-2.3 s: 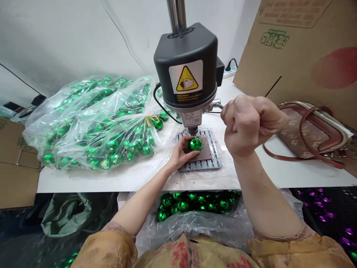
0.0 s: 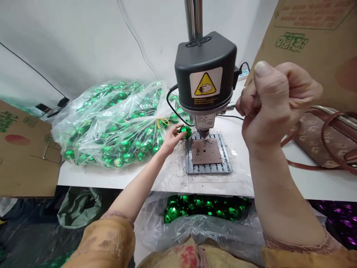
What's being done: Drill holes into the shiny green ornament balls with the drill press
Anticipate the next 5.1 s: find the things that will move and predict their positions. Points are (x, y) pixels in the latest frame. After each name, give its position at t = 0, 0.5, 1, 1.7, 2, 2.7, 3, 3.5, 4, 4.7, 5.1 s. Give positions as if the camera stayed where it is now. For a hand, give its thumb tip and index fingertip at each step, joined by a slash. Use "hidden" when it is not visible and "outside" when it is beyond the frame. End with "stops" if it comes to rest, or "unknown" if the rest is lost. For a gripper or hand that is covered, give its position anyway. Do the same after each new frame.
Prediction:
shiny green ornament ball: (186, 132) (201, 142) (206, 146) (207, 147) (207, 147) (207, 147) (206, 147) (186, 209) hidden hidden hidden
shiny green ornament ball: (174, 118) (174, 118) (174, 118) (174, 118) (174, 118) (174, 118) (174, 118) (174, 118) (174, 118) (180, 124) (193, 140)
metal drill press lever: (237, 106) (240, 107) (240, 107) (239, 111) (239, 113) (238, 115) (240, 108) (238, 107) (235, 105) stops
left hand: (187, 131)/(184, 125) (202, 146)/(196, 137) (208, 153)/(203, 139) (210, 153)/(204, 141) (210, 153)/(203, 142) (210, 152)/(203, 142) (212, 151)/(203, 142) (189, 215)/(195, 202) (176, 150)/(182, 148) (182, 122)/(179, 119) (194, 142)/(189, 136)
right hand: (261, 65)/(263, 104) (262, 63)/(264, 104) (264, 65)/(264, 106) (259, 91)/(267, 123) (259, 104)/(265, 129) (245, 125)/(256, 143) (252, 81)/(259, 114) (262, 44)/(273, 79) (257, 51)/(266, 90) (258, 54)/(261, 95) (258, 53)/(262, 94)

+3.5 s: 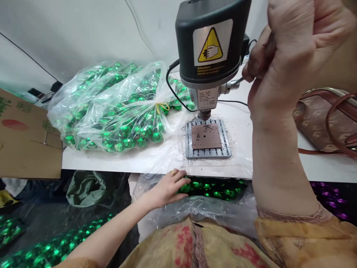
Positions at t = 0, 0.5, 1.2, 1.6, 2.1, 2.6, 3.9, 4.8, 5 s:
shiny green ornament ball: (176, 105) (176, 105) (179, 107) (193, 123) (204, 128) (206, 129) (206, 130) hidden hidden
metal drill press lever: (243, 79) (241, 75) (240, 73) (242, 74) (245, 73) (245, 73) (242, 88) (243, 78) (242, 77)
left hand: (187, 194)/(193, 183) (175, 135)/(181, 133) (181, 107)/(178, 104) (193, 126)/(189, 121) (204, 134)/(200, 123) (208, 137)/(203, 126) (208, 136)/(203, 126) (208, 205)/(215, 196) (204, 196)/(210, 196)
right hand: outside/(288, 38) outside/(278, 52) (274, 2)/(271, 61) (274, 2)/(272, 59) outside/(273, 61) outside/(274, 64) (250, 96)/(260, 119) outside/(284, 46) outside/(277, 47)

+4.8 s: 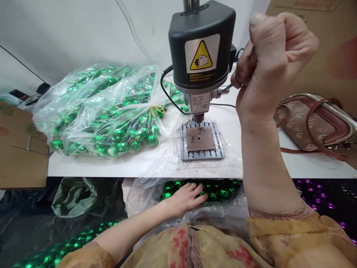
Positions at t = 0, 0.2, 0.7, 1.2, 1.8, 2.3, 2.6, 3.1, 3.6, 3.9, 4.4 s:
shiny green ornament ball: hidden hidden hidden (174, 114) (182, 134) (193, 130) (197, 133) (199, 135) stops
metal drill press lever: (231, 86) (231, 85) (228, 81) (230, 81) (231, 84) (234, 83) (234, 83) (234, 84) (233, 89) (233, 91) (232, 94)
left hand: (204, 207)/(210, 198) (199, 199)/(206, 198) unknown
right hand: (252, 16)/(264, 59) (253, 18)/(259, 61) (256, 21)/(256, 70) (255, 24)/(253, 74) (257, 25)/(256, 76) (266, 16)/(256, 75) (267, 19)/(257, 75) (257, 31)/(257, 79) (254, 63)/(255, 103) (252, 79)/(255, 109) (241, 97)/(250, 120)

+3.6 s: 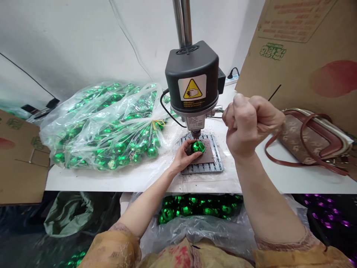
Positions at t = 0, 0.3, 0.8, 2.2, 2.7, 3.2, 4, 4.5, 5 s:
shiny green ornament ball: hidden hidden hidden hidden hidden (170, 131) (182, 144) (193, 146) (198, 148)
left hand: (202, 152)/(197, 141) (202, 152)/(197, 141) (202, 152)/(197, 142) (207, 219)/(217, 214) (168, 131)/(169, 128) (174, 131)/(172, 124) (184, 142)/(181, 136) (195, 150)/(192, 138) (203, 152)/(198, 140)
right hand: (238, 95)/(245, 124) (237, 107)/(245, 129) (231, 120)/(242, 138) (235, 73)/(241, 107) (234, 80)/(239, 112) (233, 83)/(238, 114) (238, 80)/(242, 113) (240, 79)/(241, 113) (240, 61)/(242, 102)

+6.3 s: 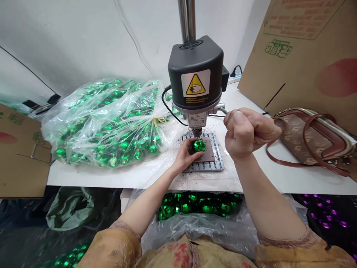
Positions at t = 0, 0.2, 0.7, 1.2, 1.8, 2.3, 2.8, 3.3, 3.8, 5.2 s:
shiny green ornament ball: hidden hidden hidden hidden hidden hidden (176, 129) (169, 140) (182, 145) (191, 143)
metal drill press lever: (226, 113) (226, 114) (225, 111) (225, 109) (223, 107) (220, 106) (221, 107) (222, 108) (224, 108) (226, 107)
right hand: (234, 116)/(243, 136) (234, 119)/(243, 137) (238, 88)/(244, 120) (242, 66)/(249, 98) (241, 73)/(241, 107) (239, 77)/(247, 110) (240, 80)/(244, 113) (240, 82)/(243, 113) (241, 77)/(244, 112) (243, 76)/(244, 113)

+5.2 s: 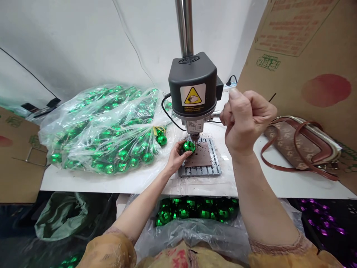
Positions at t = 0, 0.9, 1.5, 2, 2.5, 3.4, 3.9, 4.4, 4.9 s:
shiny green ornament ball: (189, 147) (197, 151) (198, 151) (197, 151) (198, 150) hidden hidden hidden hidden
shiny green ornament ball: (162, 139) (162, 139) (162, 139) (162, 139) (162, 139) (162, 139) (162, 140) (177, 144) (188, 144)
left hand: (192, 150)/(187, 141) (202, 156)/(197, 144) (202, 157)/(196, 145) (202, 156)/(196, 145) (202, 156)/(196, 145) (204, 232)/(205, 216) (168, 143)/(166, 136) (178, 142)/(175, 136) (189, 144)/(184, 138)
right hand: (234, 89)/(237, 121) (235, 63)/(238, 101) (232, 107)/(243, 132) (230, 118)/(239, 138) (227, 129)/(238, 145) (231, 76)/(239, 108) (233, 81)/(238, 111) stops

